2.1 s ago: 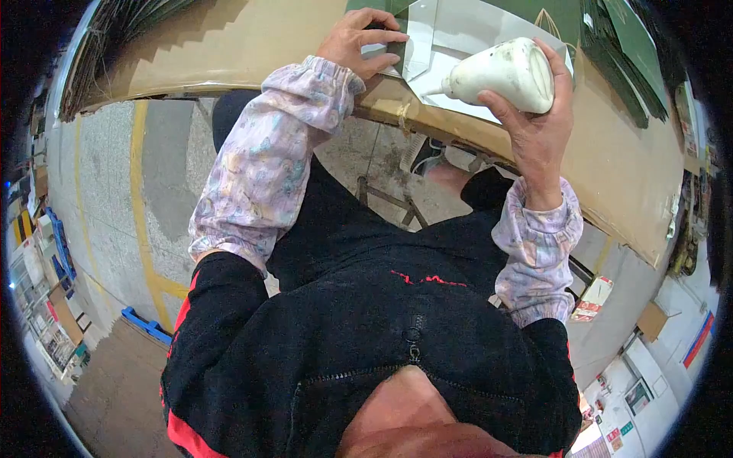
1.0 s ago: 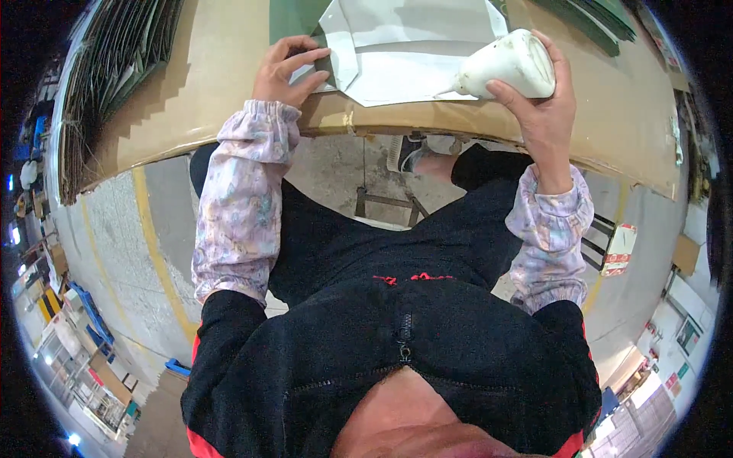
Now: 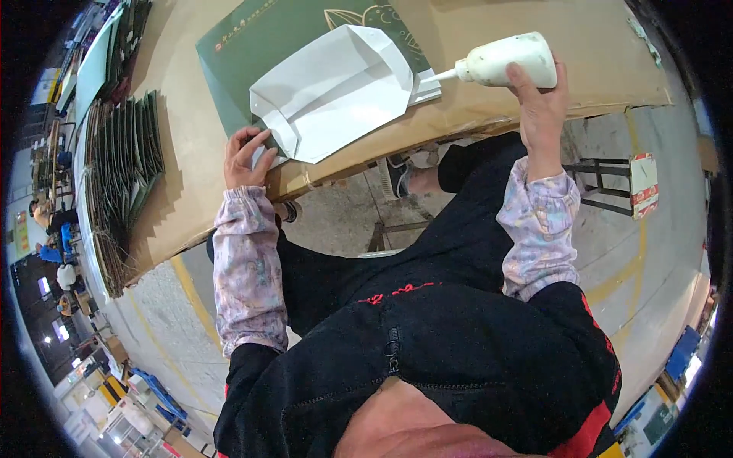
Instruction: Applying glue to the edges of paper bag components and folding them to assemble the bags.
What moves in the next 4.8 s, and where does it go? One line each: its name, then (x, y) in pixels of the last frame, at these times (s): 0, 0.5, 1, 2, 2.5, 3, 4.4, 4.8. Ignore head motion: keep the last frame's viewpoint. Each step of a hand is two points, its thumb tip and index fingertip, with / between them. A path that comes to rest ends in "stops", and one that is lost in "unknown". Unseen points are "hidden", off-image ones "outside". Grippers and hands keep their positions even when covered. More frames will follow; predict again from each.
white glue bottle: (504, 62) (505, 60) (495, 62) (477, 67) (456, 72) hidden (492, 64) (480, 72)
green paper bag: (315, 66) (316, 62) (316, 61) (314, 65) (315, 77) (320, 85) (312, 67) (314, 71)

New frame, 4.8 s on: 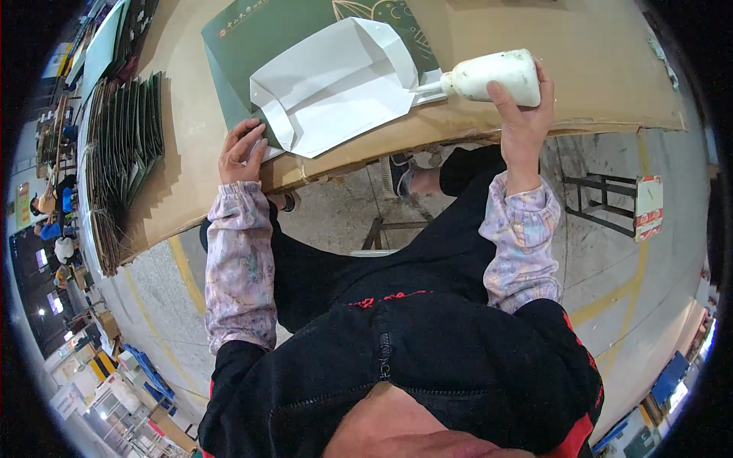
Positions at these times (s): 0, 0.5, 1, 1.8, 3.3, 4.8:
white glue bottle: (493, 78) (499, 84) (494, 88) (559, 63) (589, 87) (587, 69)
right hand: (490, 84)/(525, 59) (504, 88)/(544, 64) (505, 90)/(535, 67) (545, 42)/(561, 41) (577, 73)/(582, 38) (406, 55)/(401, 33)

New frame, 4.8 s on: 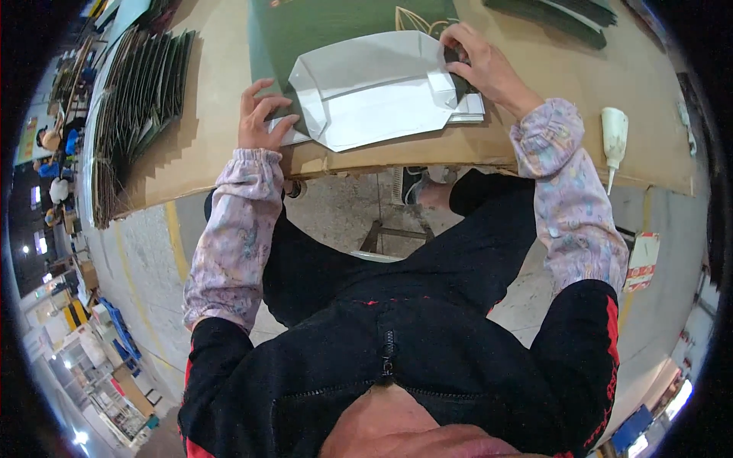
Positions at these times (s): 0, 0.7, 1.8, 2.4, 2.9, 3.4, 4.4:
green paper bag: (361, 60) (365, 61) (369, 71) (373, 68) (373, 75) stops
left hand: (294, 119)/(286, 105) (302, 120)/(308, 93) (319, 151)/(321, 101) (322, 143)/(323, 104) (316, 147)/(316, 129) (316, 145)/(317, 127) (315, 143)/(321, 125)
right hand: (450, 68)/(450, 46) (482, 81)/(457, 64) (463, 131)/(446, 73) (466, 122)/(452, 73) (462, 122)/(456, 86) (464, 119)/(461, 95) (466, 111)/(461, 95)

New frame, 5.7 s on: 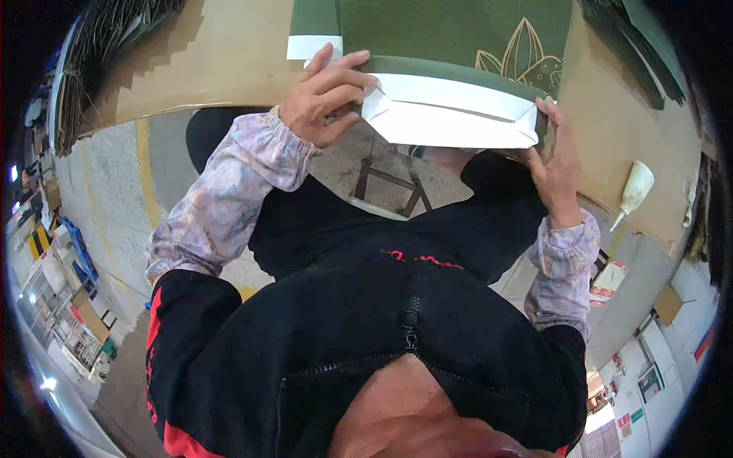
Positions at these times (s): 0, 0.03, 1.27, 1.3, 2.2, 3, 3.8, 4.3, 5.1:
green paper bag: (452, 60) (453, 61) (443, 35) (441, 33) (444, 43) (455, 19) (461, 24) outside outside
left hand: (348, 113)/(365, 98) (348, 113)/(367, 98) (355, 79)/(356, 49) (356, 80)/(361, 50) (446, 147)/(493, 108) (379, 154)/(388, 90) (377, 120)/(371, 64) (138, 27)/(166, 8) (153, 25)/(153, 32)
right hand: (525, 138)/(545, 105) (523, 140)/(545, 105) (502, 92)/(533, 77) (502, 92)/(534, 76) (517, 111)/(541, 87) (509, 100)/(560, 90) (536, 114)/(563, 85) outside outside

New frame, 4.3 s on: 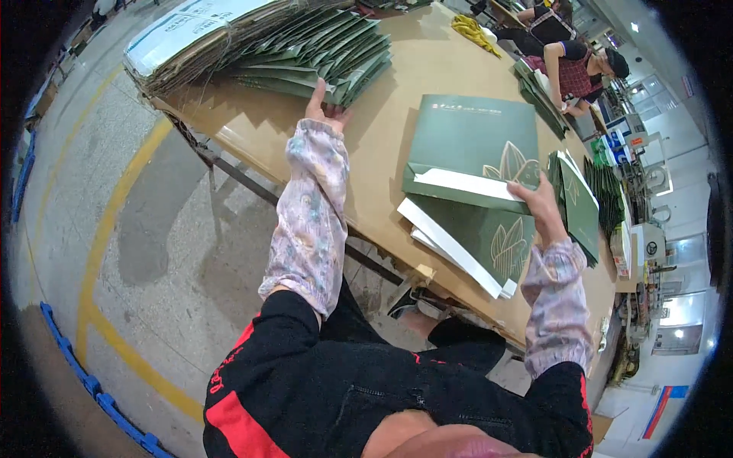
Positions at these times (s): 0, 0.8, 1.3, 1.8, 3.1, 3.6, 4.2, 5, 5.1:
green paper bag: (475, 149) (349, 90) hidden hidden hidden hidden hidden hidden hidden
green paper bag: (475, 232) (475, 232) (484, 219) (523, 246) (500, 237) (496, 237) (470, 238) (481, 250) (479, 255)
left hand: (315, 80)/(327, 88) (318, 92)/(303, 93) (428, 273)/(439, 228) (449, 279)/(469, 229) (458, 260)/(455, 211) (471, 263)/(465, 212) (474, 218)/(461, 190) (465, 205)/(448, 179) (465, 206)/(451, 178)
right hand: (510, 186)/(523, 171) (359, 111)/(362, 108) (484, 167)/(500, 155) (529, 171)/(538, 177) (515, 144)/(508, 149) (526, 156)/(523, 162) (466, 140)/(462, 139) (452, 158)/(452, 157) (456, 160)/(460, 157)

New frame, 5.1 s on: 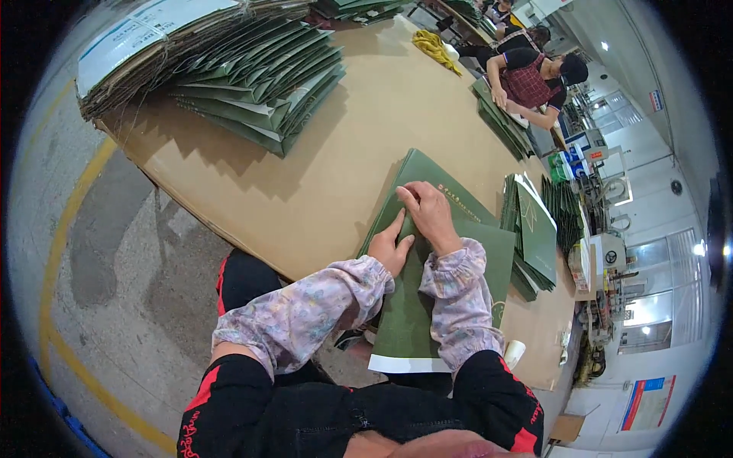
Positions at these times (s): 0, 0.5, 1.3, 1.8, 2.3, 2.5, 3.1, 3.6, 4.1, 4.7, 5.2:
green paper bag: (426, 295) (414, 305) (427, 313) (422, 323) (414, 331) (412, 329) (433, 311) (431, 328) (420, 325) (423, 320) (429, 312)
left hand: (412, 240)/(398, 209) (411, 230)/(398, 207) (420, 241)/(408, 217) (419, 238)/(419, 228) (413, 243)/(415, 238) (413, 246)/(415, 240) (398, 296)/(407, 269) (388, 311)/(397, 288) (369, 313)/(369, 296) (394, 319)/(405, 286) (405, 301)/(410, 263)
right hand: (404, 190)/(409, 186) (406, 190)/(408, 182) (421, 221)/(419, 193) (418, 227)/(419, 198) (418, 234)/(418, 211) (419, 238)/(418, 232) (479, 214)/(474, 212) (425, 258)/(426, 261) (421, 232)/(428, 236) (433, 222)/(453, 207) (477, 328)/(497, 319)

